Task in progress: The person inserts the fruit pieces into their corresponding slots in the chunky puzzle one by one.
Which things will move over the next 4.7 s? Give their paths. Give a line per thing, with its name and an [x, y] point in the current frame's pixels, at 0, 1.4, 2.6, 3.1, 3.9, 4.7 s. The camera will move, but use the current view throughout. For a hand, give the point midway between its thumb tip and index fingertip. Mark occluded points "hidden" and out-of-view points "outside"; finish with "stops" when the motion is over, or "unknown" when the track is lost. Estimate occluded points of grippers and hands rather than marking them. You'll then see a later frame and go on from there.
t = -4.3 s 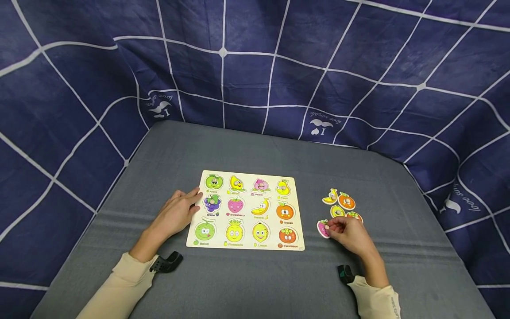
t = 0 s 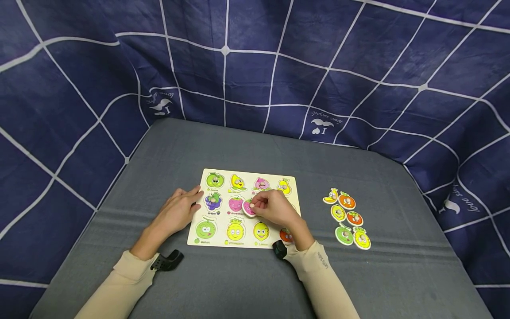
pink strawberry puzzle piece: [249, 208] [236, 205] stops
right hand: [249, 211] [236, 208] [235, 205] [236, 206] [235, 206] [246, 200]

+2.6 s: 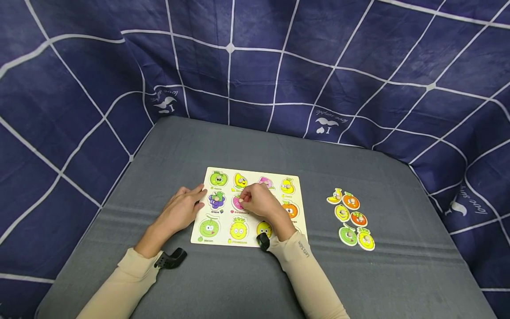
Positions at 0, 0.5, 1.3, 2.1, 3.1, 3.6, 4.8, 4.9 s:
right hand: [238, 204] [239, 205] [239, 205] [249, 199] [278, 195] [292, 194] [330, 192] [332, 193]

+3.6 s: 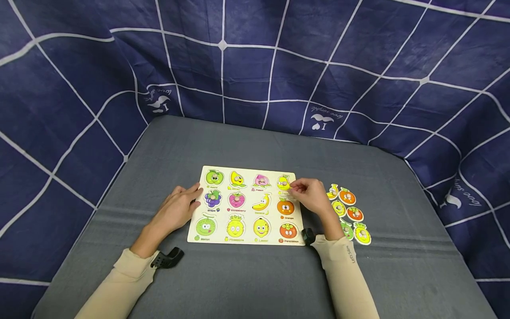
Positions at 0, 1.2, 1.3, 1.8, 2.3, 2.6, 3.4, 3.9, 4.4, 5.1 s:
yellow banana puzzle piece: [332, 193] [332, 193] [332, 193] [332, 193] [332, 193] [332, 193] [328, 192] [319, 190] [309, 191] [295, 194]
right hand: [288, 191] [326, 189] [328, 189] [335, 191] [335, 195] [335, 196] [332, 195] [322, 192] [312, 193] [297, 195]

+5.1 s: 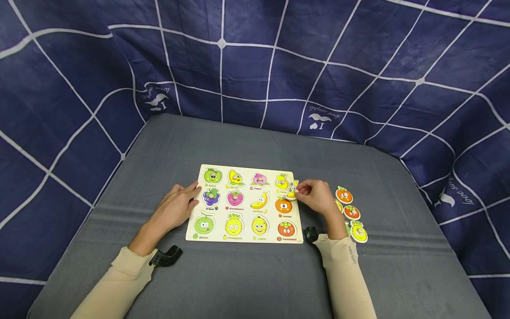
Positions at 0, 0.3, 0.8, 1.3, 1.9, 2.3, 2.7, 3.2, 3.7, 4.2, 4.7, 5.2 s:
yellow banana puzzle piece: [293, 192] [286, 196] [276, 199] [266, 202] stops
right hand: [295, 194] [288, 196] [277, 201] [269, 205] [261, 206] [260, 206] [265, 203] [280, 192] [307, 190] [338, 192] [349, 196] [346, 197]

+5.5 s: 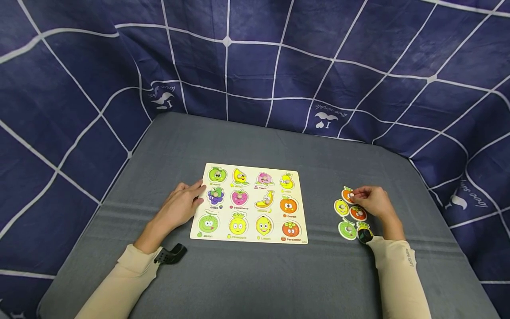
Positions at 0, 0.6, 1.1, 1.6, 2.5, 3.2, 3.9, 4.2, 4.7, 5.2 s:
orange fruit puzzle piece: [350, 196] [350, 195] [350, 193] [341, 194] [322, 201] [311, 202] [296, 204] [289, 205] stops
right hand: [353, 198] [354, 198] [354, 196] [345, 196] [324, 203] [313, 204] [297, 207] [291, 207] stops

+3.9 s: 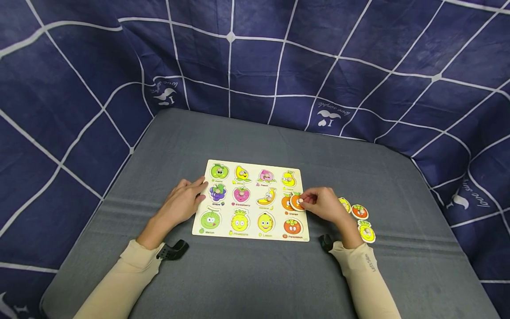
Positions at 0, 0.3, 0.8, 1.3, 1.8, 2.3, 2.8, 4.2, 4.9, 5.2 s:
right hand: [299, 205] [293, 205] [290, 206] [289, 205] [297, 206] [320, 211] [337, 219] [352, 231] [349, 229] [344, 230]

